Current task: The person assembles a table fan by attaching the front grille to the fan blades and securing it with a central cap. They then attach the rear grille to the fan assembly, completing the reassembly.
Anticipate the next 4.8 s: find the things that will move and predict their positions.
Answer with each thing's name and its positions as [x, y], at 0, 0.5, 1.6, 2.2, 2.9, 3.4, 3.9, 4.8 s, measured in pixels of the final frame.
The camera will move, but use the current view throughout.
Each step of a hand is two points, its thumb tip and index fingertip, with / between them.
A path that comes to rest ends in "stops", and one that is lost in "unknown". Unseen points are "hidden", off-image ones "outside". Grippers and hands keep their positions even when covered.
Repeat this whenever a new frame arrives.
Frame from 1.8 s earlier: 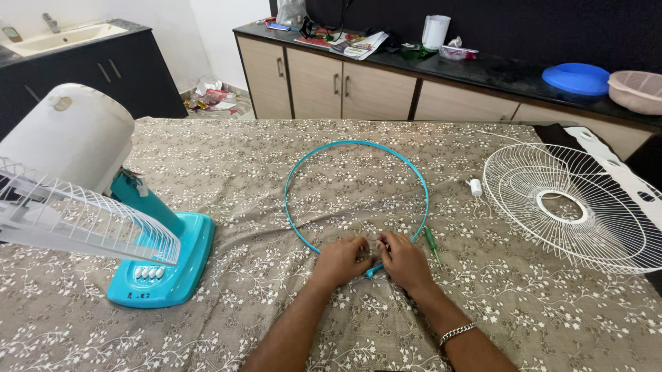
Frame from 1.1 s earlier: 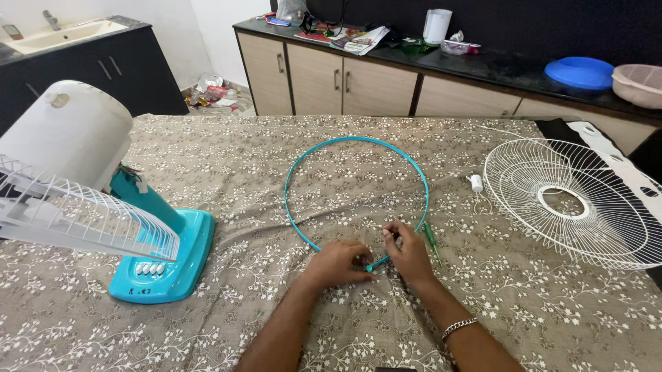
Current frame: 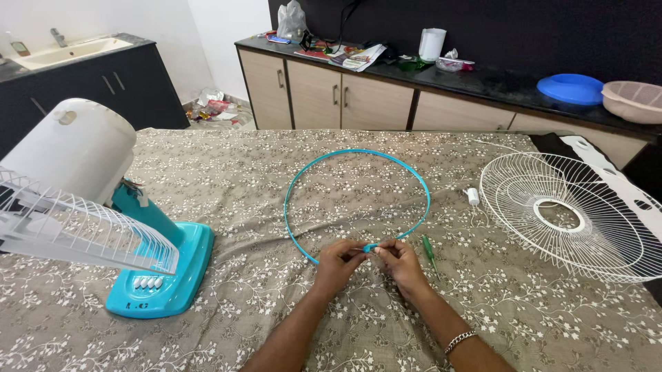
teal plastic fan rim ring: [357, 206] [353, 203] [357, 195] [348, 197] [346, 198] [353, 199] [351, 199] [349, 190]
left hand: [366, 257]/[365, 247] [365, 252]/[362, 244] [359, 252]/[361, 242] [364, 254]/[367, 242] [370, 255]/[363, 241] [370, 277]/[368, 266] [374, 276]/[365, 272] [366, 232]/[367, 226]
right hand: [379, 251]/[379, 250] [374, 250]/[376, 246] [392, 243]/[391, 238] [383, 248]/[381, 242] [383, 248]/[383, 245] [396, 237]/[398, 236] [392, 239]/[395, 238] [383, 227]/[386, 226]

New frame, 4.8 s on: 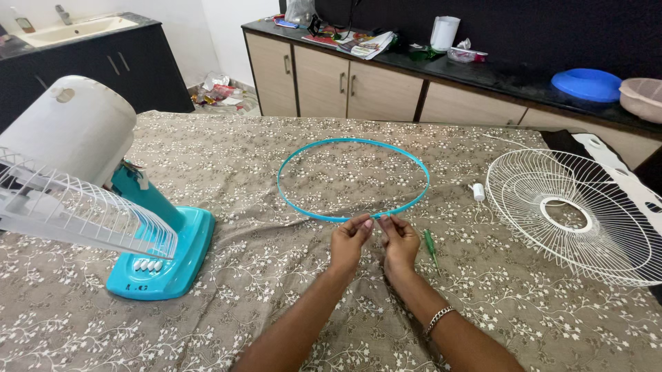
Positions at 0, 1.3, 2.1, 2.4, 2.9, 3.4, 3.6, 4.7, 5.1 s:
left hand: [368, 224]/[369, 217] [369, 230]/[363, 229] [365, 230]/[360, 226] [362, 229]/[359, 225] [363, 233]/[361, 228] [364, 234]/[359, 223] [362, 232]/[359, 224] stops
right hand: [385, 219]/[388, 218] [377, 224]/[380, 224] [376, 225]/[378, 226] [376, 226]/[378, 225] [375, 226]/[377, 225] [373, 228]/[375, 226] [373, 228]/[375, 226] [371, 229]/[371, 227] [370, 228]/[369, 227]

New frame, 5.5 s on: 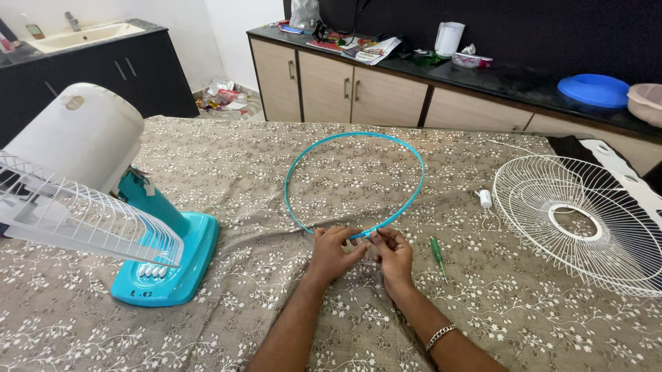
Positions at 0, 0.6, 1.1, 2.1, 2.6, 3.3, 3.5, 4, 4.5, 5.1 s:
teal plastic fan rim ring: [355, 186] [356, 186] [358, 185] [358, 187] [360, 190] [364, 182] [366, 192] [370, 192] [363, 191] [362, 194]
left hand: [368, 248]/[360, 232] [364, 245]/[363, 229] [368, 243]/[363, 228] [366, 241]/[363, 232] [363, 240]/[363, 229] [356, 246]/[361, 233] [356, 248]/[363, 237] [369, 241]/[373, 227] [380, 238]/[382, 229] [386, 240]/[381, 230]
right hand: [376, 235]/[379, 231] [380, 233]/[379, 234] [381, 233]/[381, 235] [379, 236]/[378, 235] [380, 233]/[387, 229] [377, 240]/[383, 230] [378, 242]/[383, 235] [392, 232]/[400, 226] [402, 233]/[399, 229] [395, 236]/[392, 234]

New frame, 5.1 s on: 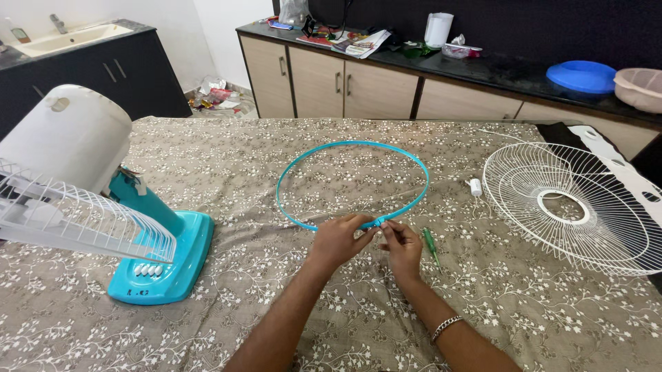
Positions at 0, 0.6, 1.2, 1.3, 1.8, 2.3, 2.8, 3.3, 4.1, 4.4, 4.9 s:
left hand: [377, 231]/[372, 221] [373, 230]/[369, 222] [363, 237]/[365, 221] [363, 237]/[364, 222] [361, 243]/[364, 216] [364, 241]/[366, 219] [364, 240]/[366, 218] [364, 242]/[364, 220] stops
right hand: [387, 226]/[384, 225] [383, 228]/[380, 225] [380, 228]/[380, 225] [380, 229]/[380, 226] [376, 232]/[374, 230] [375, 233]/[374, 229] [374, 234]/[373, 230] [377, 232]/[375, 229] [370, 238]/[368, 235] stops

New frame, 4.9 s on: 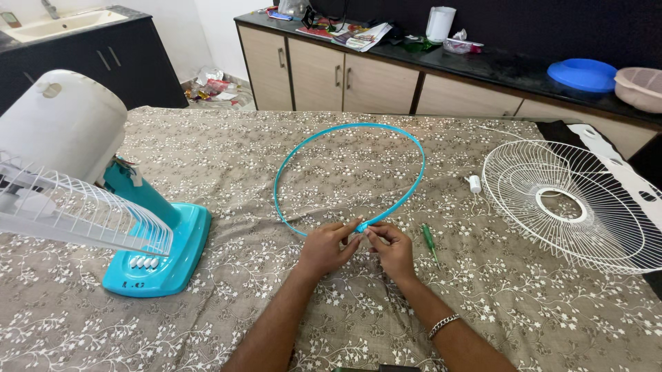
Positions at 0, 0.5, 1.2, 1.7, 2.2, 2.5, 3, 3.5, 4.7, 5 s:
teal plastic fan rim ring: [350, 180] [351, 180] [349, 183] [344, 189] [343, 190] [342, 190] [343, 190] [342, 191] [328, 185] [252, 151]
white wire fan grille: [562, 206] [562, 206] [562, 206] [562, 206] [562, 206] [562, 206] [562, 206] [562, 206] [516, 142] [418, 169]
left hand: [359, 240]/[361, 217] [361, 239]/[362, 216] [364, 235]/[358, 227] [390, 271]/[390, 215] [440, 318]/[467, 278] [410, 293]/[437, 257] [436, 321]/[456, 273] [345, 219]/[331, 187] [344, 234]/[337, 231] [290, 171]/[285, 178]
right hand: [370, 233]/[367, 230] [373, 230]/[371, 229] [377, 231]/[380, 232] [377, 219]/[381, 215] [331, 256]/[336, 246] [334, 256]/[341, 245] [336, 258]/[339, 248] [407, 211]/[417, 203] [502, 225]/[494, 216] [438, 243]/[428, 239]

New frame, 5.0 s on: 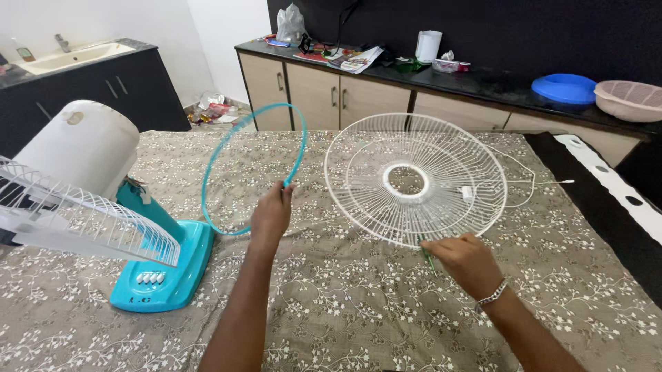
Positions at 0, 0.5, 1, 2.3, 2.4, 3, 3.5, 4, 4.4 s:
teal plastic fan rim ring: [254, 168] [333, 175] [349, 201] [358, 210] [358, 209] [357, 216] [357, 217] stops
white wire fan grille: [411, 181] [350, 219] stops
left hand: [290, 186]/[285, 193] [356, 225]/[346, 225] [375, 267]/[365, 258] [285, 218]/[277, 197] [282, 212]/[275, 195] [278, 215]/[271, 208] [276, 218]/[270, 209] [278, 223]/[271, 216] [310, 236]/[299, 223]
right hand: [432, 250]/[424, 247] [378, 288]/[371, 279] [429, 251]/[441, 242] [429, 202]/[436, 193] [434, 198]/[439, 191] [435, 205]/[439, 197] [436, 206]/[440, 198] [438, 209]/[442, 201] [438, 211]/[441, 203]

